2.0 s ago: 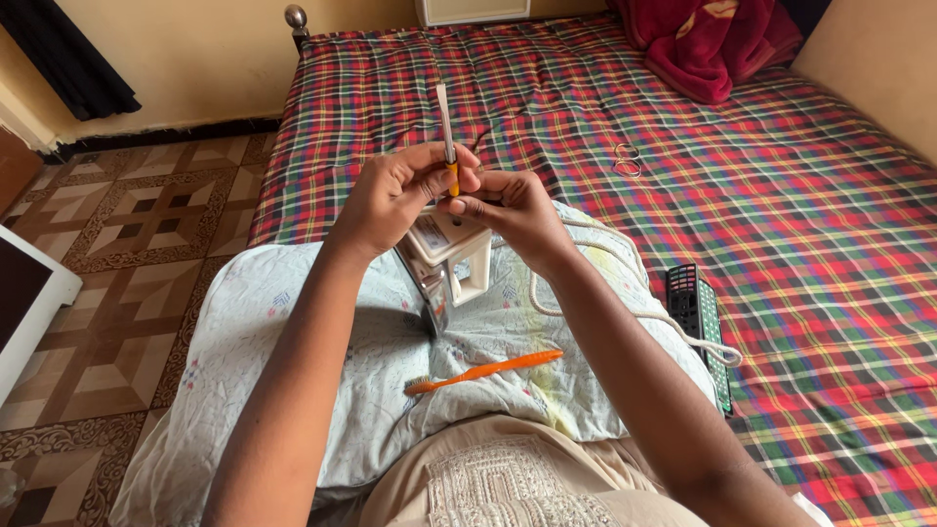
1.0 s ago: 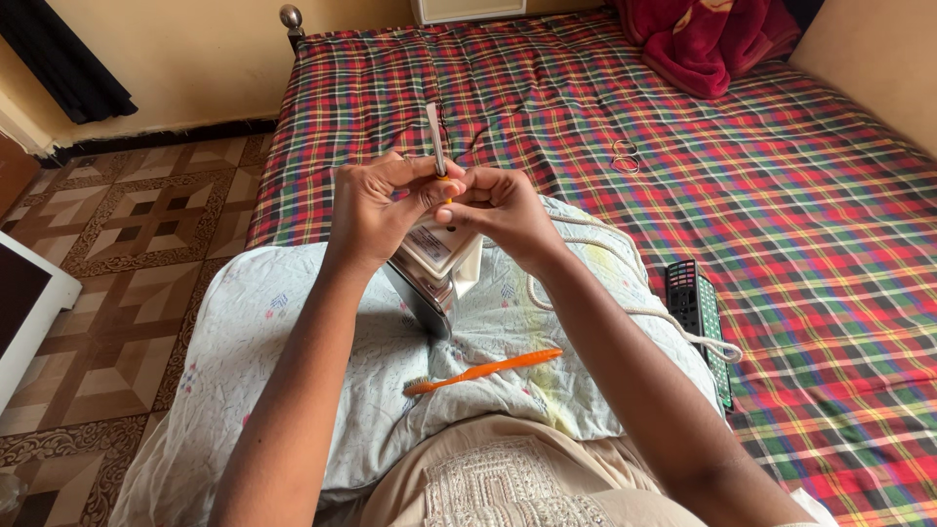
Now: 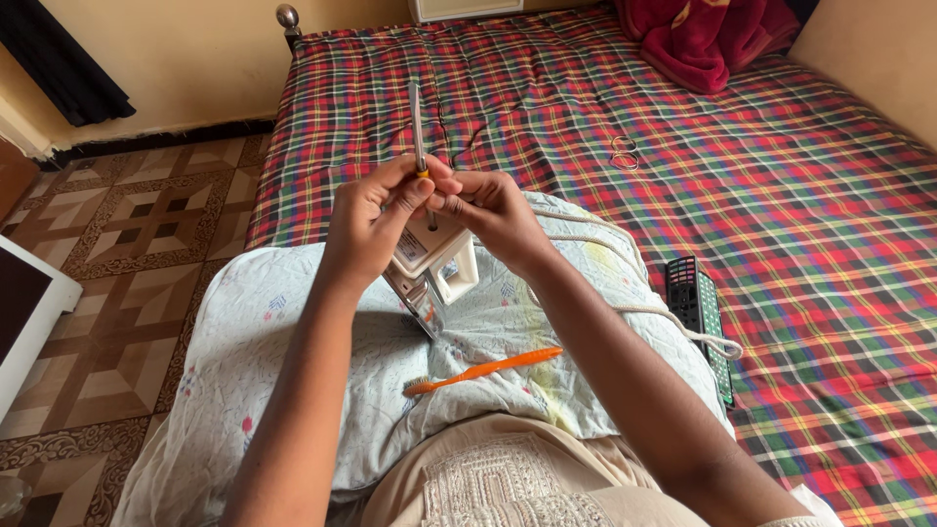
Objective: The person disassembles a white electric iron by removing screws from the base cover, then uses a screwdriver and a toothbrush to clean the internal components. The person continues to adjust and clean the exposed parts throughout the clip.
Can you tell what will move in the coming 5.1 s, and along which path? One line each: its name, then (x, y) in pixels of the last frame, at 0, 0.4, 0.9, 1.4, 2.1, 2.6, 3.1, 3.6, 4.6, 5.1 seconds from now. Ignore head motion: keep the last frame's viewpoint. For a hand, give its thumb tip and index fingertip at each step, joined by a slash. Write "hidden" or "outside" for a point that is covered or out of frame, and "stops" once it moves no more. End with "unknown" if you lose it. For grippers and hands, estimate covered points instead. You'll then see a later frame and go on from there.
white electric iron: (433, 274) (440, 275) (441, 275) (439, 274) (439, 273) (440, 276) (461, 281) (496, 333) (481, 350) (484, 345)
metal screwdriver with yellow grip: (422, 161) (419, 165) (430, 161) (426, 155) (429, 153) (421, 154) (472, 190) (634, 209) (538, 342) (545, 340)
white plastic iron base cover: (426, 239) (433, 238) (436, 238) (433, 236) (435, 235) (435, 238) (463, 261) (510, 331) (491, 350) (492, 344)
left hand: (431, 177)/(447, 171) (449, 181)/(425, 174) (434, 163)/(455, 151) (454, 170)/(422, 168) (437, 151)/(455, 132) (446, 171)/(411, 163) (496, 293)/(459, 223) (520, 365)/(516, 278) (509, 379)/(513, 289) (521, 366)/(514, 284)
right hand: (433, 200)/(420, 194) (432, 206)/(430, 197) (434, 202)/(425, 185) (433, 196)/(428, 188) (433, 196)/(426, 190) (431, 196)/(429, 189) (472, 226)/(464, 214) (583, 251)/(575, 217) (523, 346)/(514, 327) (522, 346)/(522, 322)

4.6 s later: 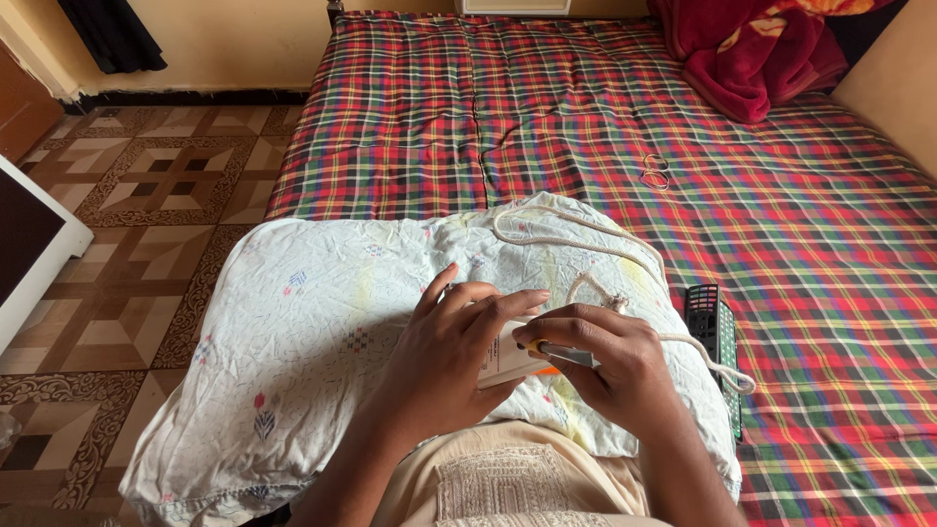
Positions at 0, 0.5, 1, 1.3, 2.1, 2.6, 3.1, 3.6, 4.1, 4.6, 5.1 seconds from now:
white electric iron: (498, 351) (502, 347) (498, 324) (496, 326) (497, 317) (495, 318) (497, 305) (503, 301) (500, 292) (497, 286) (497, 302)
metal screwdriver with yellow grip: (556, 351) (565, 351) (543, 311) (556, 324) (561, 304) (549, 308) (553, 279) (543, 267) (530, 267) (527, 243) (558, 288)
white plastic iron base cover: (508, 353) (510, 347) (505, 322) (504, 322) (506, 314) (511, 319) (506, 302) (511, 297) (503, 289) (503, 283) (504, 299)
left hand: (521, 384)/(539, 294) (535, 373)/(542, 290) (542, 369)/(535, 269) (535, 331)/(524, 307) (538, 337)/(523, 286) (518, 306)/(518, 301) (534, 324)/(518, 273) (501, 281)/(510, 268) (516, 286)/(512, 276) (525, 293)/(515, 260) (540, 334)/(520, 263)
right hand: (540, 353)/(534, 333) (540, 353)/(544, 329) (534, 319)/(536, 304) (543, 327)/(531, 303) (539, 310)/(542, 305) (538, 316)/(521, 295) (537, 280)/(534, 273) (532, 276)/(522, 272) (499, 282)/(526, 259) (512, 256)/(536, 251) (521, 292)/(561, 284)

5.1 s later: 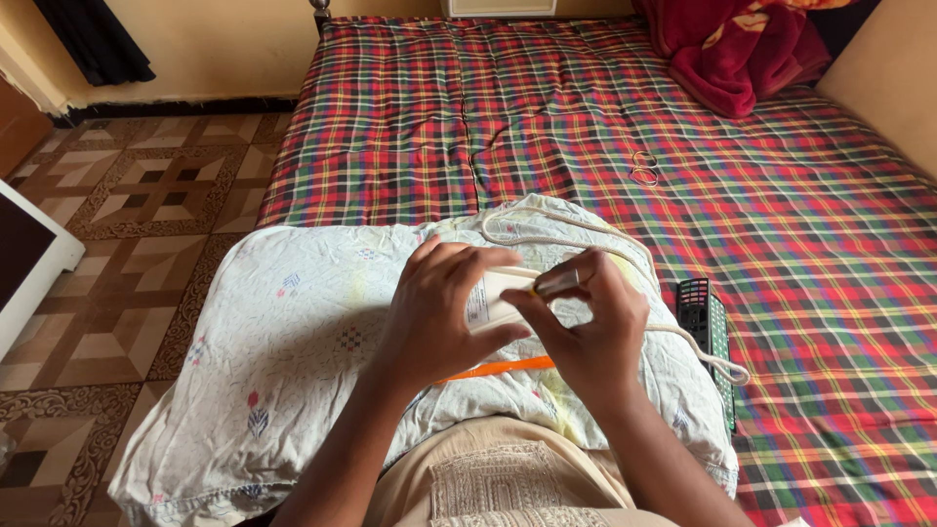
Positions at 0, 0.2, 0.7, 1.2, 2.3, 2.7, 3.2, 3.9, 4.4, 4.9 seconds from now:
white electric iron: (488, 303) (476, 305) (482, 298) (492, 293) (500, 291) (506, 295) (485, 295) (476, 308) stops
metal screwdriver with yellow grip: (548, 287) (524, 282) (504, 259) (502, 243) (514, 233) (529, 237) (536, 253) (507, 281) (510, 277) (508, 272)
white plastic iron base cover: (495, 300) (480, 303) (485, 297) (496, 290) (503, 287) (509, 292) (488, 294) (481, 307) stops
left hand: (531, 334)/(509, 264) (512, 312)/(497, 283) (510, 293)/(508, 281) (502, 270)/(484, 257) (509, 280)/(490, 254) (507, 271)/(504, 260) (520, 297)/(505, 270) (523, 318)/(501, 263) (521, 313)/(497, 273) (506, 309)/(493, 275)
right hand: (510, 292)/(550, 283) (504, 301)/(505, 274) (507, 276)/(512, 263) (496, 259)/(499, 237) (503, 245)/(510, 235) (501, 244)/(535, 246) (510, 265)/(533, 265) (510, 291)/(506, 278) (514, 290)/(504, 269) (499, 287)/(498, 266)

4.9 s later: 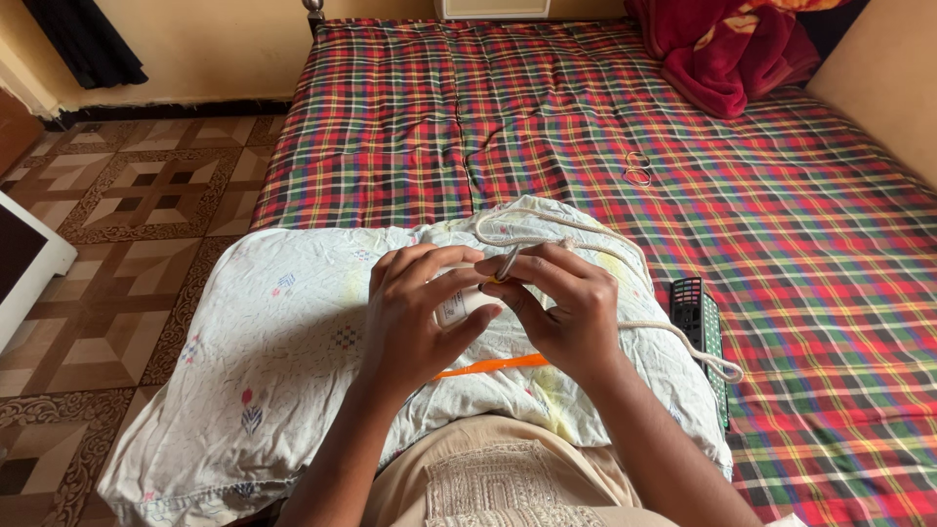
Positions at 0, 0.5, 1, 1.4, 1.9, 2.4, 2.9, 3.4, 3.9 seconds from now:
white electric iron: (466, 306) (484, 293) (483, 303) (482, 301) (481, 300) (486, 299) (473, 296) (487, 298) (489, 299)
white plastic iron base cover: (470, 305) (492, 288) (486, 300) (487, 298) (484, 297) (490, 295) (477, 293) (493, 297) (495, 296)
left hand: (501, 308)/(487, 274) (479, 282)/(476, 266) (487, 283)/(489, 266) (488, 281)/(485, 270) (478, 279)/(483, 260) (487, 283)/(486, 266) (493, 285)/(482, 265) stops
right hand: (493, 286)/(492, 265) (475, 313)/(475, 266) (483, 277)/(469, 253) (488, 278)/(489, 255) (493, 281)/(484, 255) (499, 268)/(494, 255) (487, 277)/(490, 260) (507, 272)/(495, 253) (507, 274)/(504, 263)

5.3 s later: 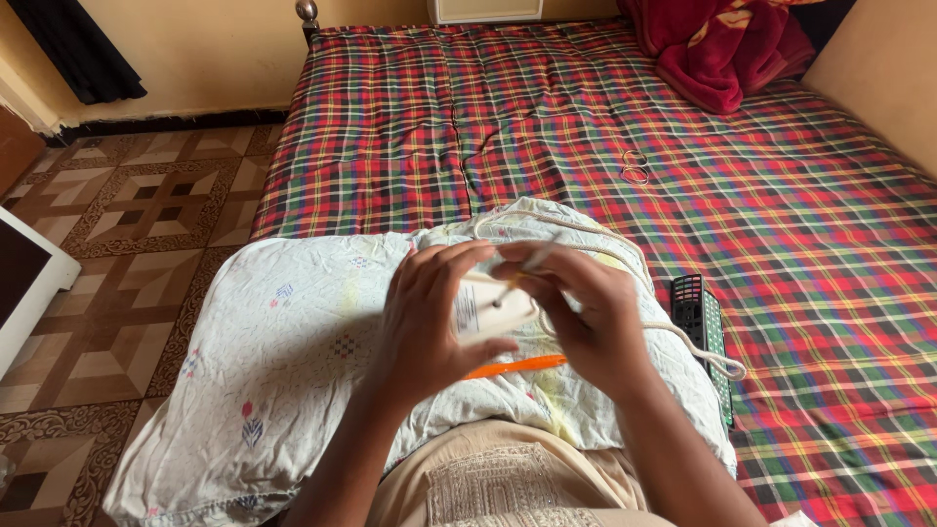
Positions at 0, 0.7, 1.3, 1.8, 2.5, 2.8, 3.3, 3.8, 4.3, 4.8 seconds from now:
white electric iron: (480, 307) (477, 304) (504, 240) (501, 246) (510, 283) (523, 285) (543, 306) (546, 305) (530, 305) (519, 303)
metal screwdriver with yellow grip: (521, 274) hidden hidden (571, 218) (645, 303) (710, 305) (666, 330) (625, 329) (658, 300) (603, 268)
white plastic iron base cover: (490, 307) (487, 351) (515, 328) (491, 303) (526, 284) (535, 286) (557, 304) (559, 303) (544, 307) (532, 308)
left hand: (521, 349)/(484, 251) (508, 369)/(474, 344) (468, 330)/(398, 252) (489, 338)/(454, 271) (523, 318)/(527, 244) (528, 322)/(537, 251) (545, 336)/(560, 261) (544, 335)/(564, 260) (523, 338)/(561, 273) (546, 348)/(535, 202)
right hand: (523, 279)/(509, 256) (585, 263)/(539, 285) (522, 291)/(530, 240) (562, 222)/(535, 231) (656, 270)/(634, 272) (779, 289)/(727, 300) (691, 327)/(654, 327) (618, 318)/(603, 318) (635, 283)/(615, 293) (533, 341)/(514, 266)

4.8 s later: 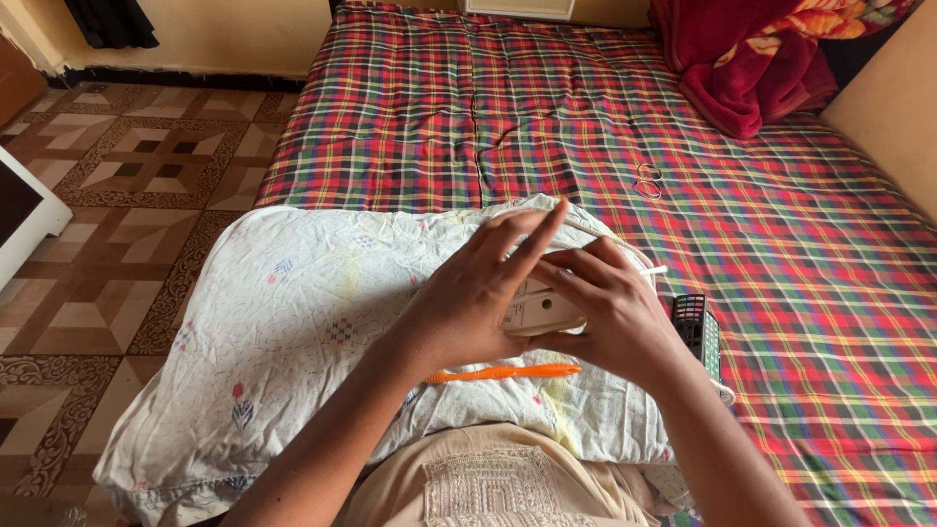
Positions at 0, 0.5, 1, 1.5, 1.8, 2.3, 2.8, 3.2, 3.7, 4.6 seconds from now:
white electric iron: (527, 303) (500, 302) (495, 266) (475, 265) (454, 274) stops
metal screwdriver with yellow grip: (615, 278) (563, 299) (581, 316) (600, 333) (613, 320) (577, 339) (542, 358) (540, 358) (543, 305) (589, 324)
white plastic iron base cover: (540, 310) (512, 315) (611, 257) (571, 296) (572, 307) (573, 336) stops
left hand: (547, 351)/(560, 203) (509, 353)/(517, 243) (488, 311)/(487, 259) (474, 313)/(458, 257) (448, 311)/(413, 257) (454, 312)/(416, 262) (455, 311)/(417, 262) (463, 317)/(418, 268) (484, 338)/(476, 295) (331, 322)/(325, 308)
right hand: (535, 343)/(526, 266) (531, 355)/(497, 276) (623, 269)/(598, 236) (609, 282)/(558, 287) (602, 303)/(567, 304) (573, 318)/(574, 300) (509, 376)/(501, 362) (511, 376)/(509, 366) (505, 322)/(506, 317) (564, 326)/(565, 308)

